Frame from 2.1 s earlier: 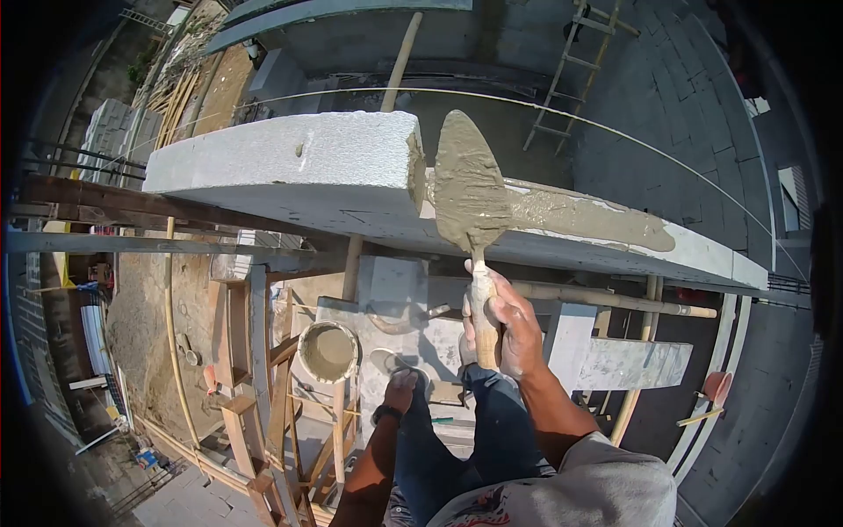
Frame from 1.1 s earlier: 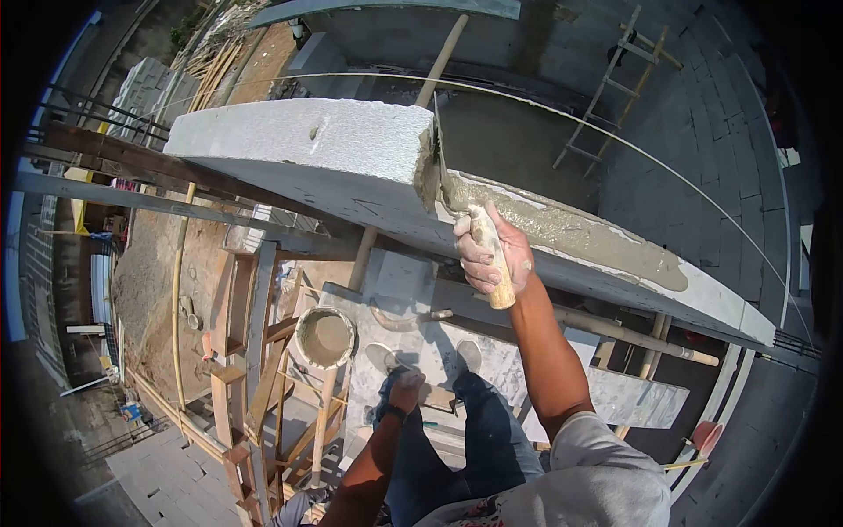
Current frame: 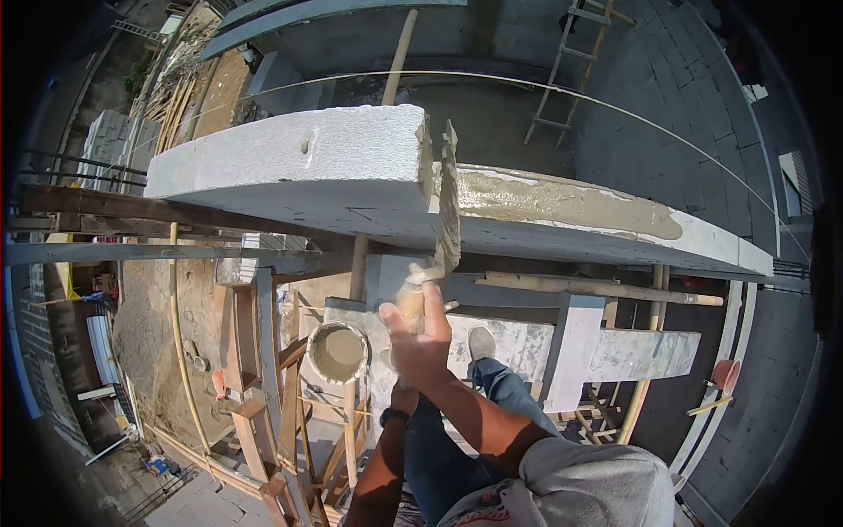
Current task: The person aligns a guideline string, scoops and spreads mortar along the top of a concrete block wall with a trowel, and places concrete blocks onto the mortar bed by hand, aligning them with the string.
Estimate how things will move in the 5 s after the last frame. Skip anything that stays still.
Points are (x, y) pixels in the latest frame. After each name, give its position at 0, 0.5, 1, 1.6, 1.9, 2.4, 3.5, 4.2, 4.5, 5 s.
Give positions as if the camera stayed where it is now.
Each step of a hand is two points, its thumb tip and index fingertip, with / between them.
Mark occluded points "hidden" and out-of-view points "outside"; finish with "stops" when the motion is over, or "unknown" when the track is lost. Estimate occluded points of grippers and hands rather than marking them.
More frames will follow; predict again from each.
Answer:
steel trowel with wooden handle: (444, 244) (422, 295) (453, 302) (350, 361) (352, 371) stops
white aerated concrete block: (574, 352) (574, 352) (574, 352) (574, 352) (574, 352) (574, 352) (610, 358) (611, 367) (658, 410) hidden
left hand: (422, 378)/(414, 371) (407, 379)/(406, 374) (417, 373)/(419, 371) (356, 405)/(355, 403) (373, 378)/(372, 380) (532, 336)/(526, 336) (614, 325)/(595, 307) (610, 351)/(616, 350) (633, 398)/(657, 376) unknown
right hand: (389, 312)/(413, 273) (369, 356)/(398, 320) (361, 373)/(383, 340) (359, 385)/(368, 382) (447, 372)/(454, 370) (574, 395)/(572, 399) (593, 382)/(605, 385) (589, 394)/(609, 383) (639, 443)/(663, 410) unknown

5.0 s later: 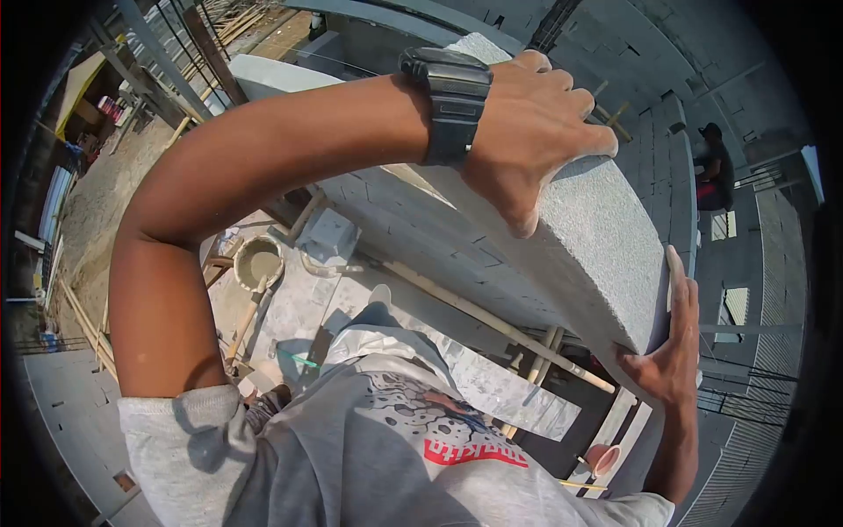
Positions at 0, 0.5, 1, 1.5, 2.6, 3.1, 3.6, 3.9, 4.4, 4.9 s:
white aerated concrete block: (566, 224) (441, 167) (461, 175) (459, 160) (464, 171) (476, 186) (452, 199) (449, 201) (473, 190) (465, 191)
left hand: (509, 206)/(588, 143) (377, 171)/(425, 103) (415, 167)/(443, 124) (408, 151)/(434, 114) (376, 93)/(364, 78) (391, 101)/(374, 81) unknown
right hand: (621, 351)/(670, 249) (529, 258)/(525, 161) (503, 220)/(501, 160) (492, 198)/(487, 144) (562, 253)/(586, 244) (523, 254)/(533, 238) (520, 258)/(527, 244) (518, 265)/(531, 244) (516, 266)/(522, 251) (523, 269)/(521, 257)

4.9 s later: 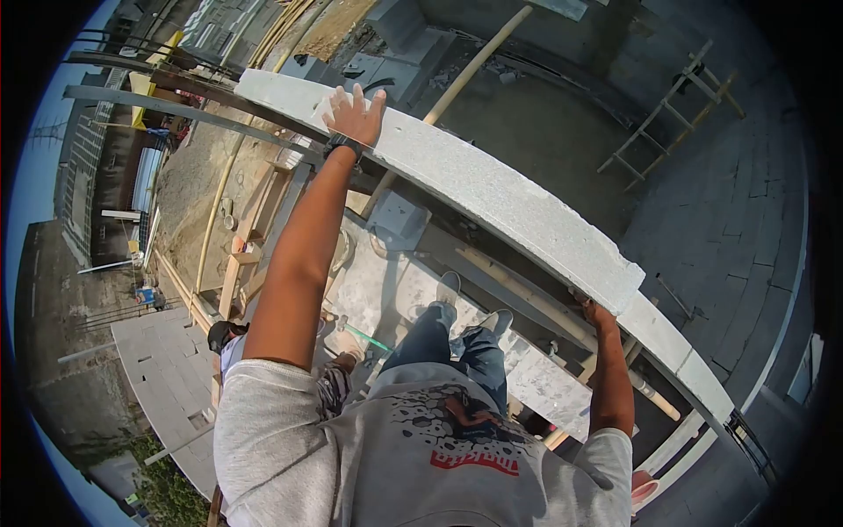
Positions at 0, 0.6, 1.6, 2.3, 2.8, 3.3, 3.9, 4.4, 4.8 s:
white aerated concrete block: (503, 208) (498, 204) (520, 207) (518, 213) (508, 213) (515, 210) (492, 196) stops
right hand: (584, 298)/(586, 281) (578, 293)/(586, 279) (575, 292)/(590, 274) (409, 245)/(451, 200) (518, 287)/(585, 292) (619, 385)/(653, 420) (539, 308)/(572, 305) (402, 275)/(423, 231) (397, 282)/(413, 234)

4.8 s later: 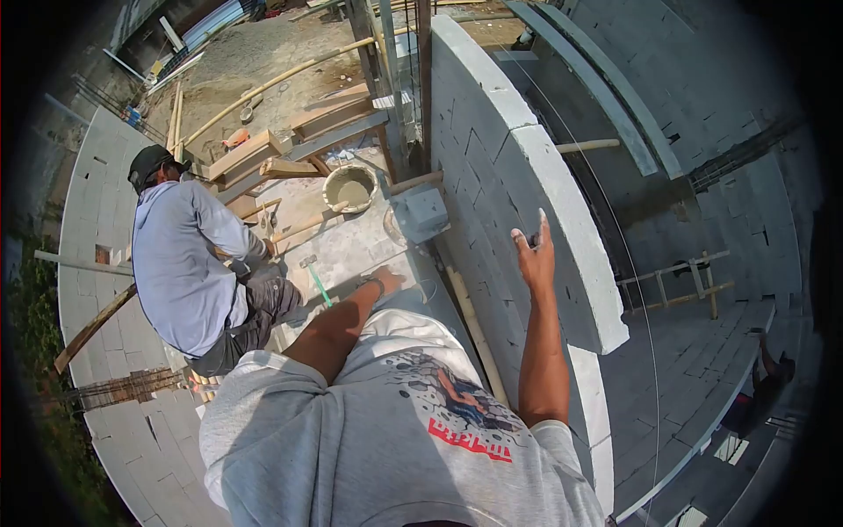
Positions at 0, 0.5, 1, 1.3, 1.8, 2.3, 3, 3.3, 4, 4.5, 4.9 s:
white aerated concrete block: (566, 231) (566, 231) (566, 231) (566, 231) (566, 231) (566, 231) (566, 231) (566, 231) (572, 248) (565, 245) (566, 260)
left hand: (406, 281)/(389, 271) (460, 205)/(455, 180) (491, 153)/(518, 126) (491, 158)/(518, 127) unknown
right hand: (515, 232)/(541, 212) (586, 280)/(604, 274) (554, 244)/(579, 246) (546, 243)/(575, 244) (544, 237)/(576, 235) (541, 238)/(575, 232) (535, 243)/(577, 237) (534, 244)/(576, 238) (628, 326)/(641, 341) (628, 307)/(628, 321) (659, 351)/(644, 351)

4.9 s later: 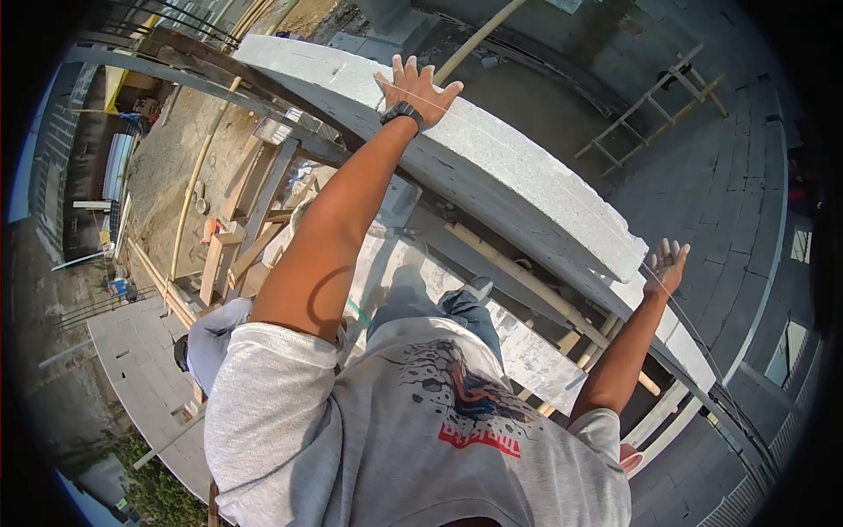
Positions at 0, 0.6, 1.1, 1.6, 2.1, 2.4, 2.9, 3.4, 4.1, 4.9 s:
left hand: (459, 88)/(428, 66) (454, 88)/(427, 69) (449, 89)/(425, 74) (449, 89)/(425, 69) (448, 91)/(427, 71) (447, 89)/(427, 70) (447, 90)/(426, 70) (452, 90)/(429, 71) (448, 79)/(422, 60) (344, 213)/(329, 215)
right hand: (689, 248)/(674, 243) (681, 303)/(671, 289) (671, 270)/(662, 266) (653, 255)/(648, 244) (634, 245)/(642, 245) (658, 266)/(654, 260) (628, 243)/(629, 242) (636, 243)/(644, 248) (535, 304)/(533, 306) (408, 300)/(417, 300)

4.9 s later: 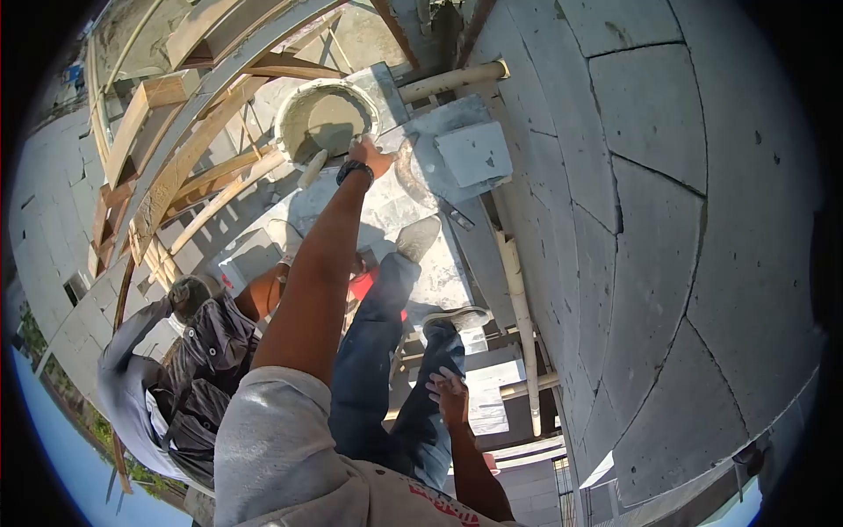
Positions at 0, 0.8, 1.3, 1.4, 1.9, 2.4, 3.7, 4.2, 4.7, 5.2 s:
steel trowel with wooden handle: (317, 159) (393, 265) (486, 394) (494, 414) (472, 396) (438, 342) (436, 338) (441, 342) (490, 399) (609, 466)
white mortar bucket: (325, 124) (402, 194) (504, 352) (511, 378) (486, 379) (472, 358) (469, 360) (472, 354) (475, 365) (475, 365)
left hand: (395, 152)/(365, 132) (427, 273)/(413, 258) (531, 416)/(523, 415) (533, 434)/(528, 435) (504, 416)/(498, 414) (474, 406)/(477, 400) (487, 373)/(491, 357) (493, 354)/(492, 334) (538, 387)/(535, 370) (537, 396)/(529, 382)
right hand: (439, 378)/(442, 368) (476, 441)/(473, 437) (468, 451)/(468, 447) (459, 442)/(461, 438) (482, 424)/(481, 418) (448, 372)/(440, 368) (448, 368)/(445, 366) (450, 393)/(459, 385) (489, 450)/(499, 441) (586, 485)/(598, 485)

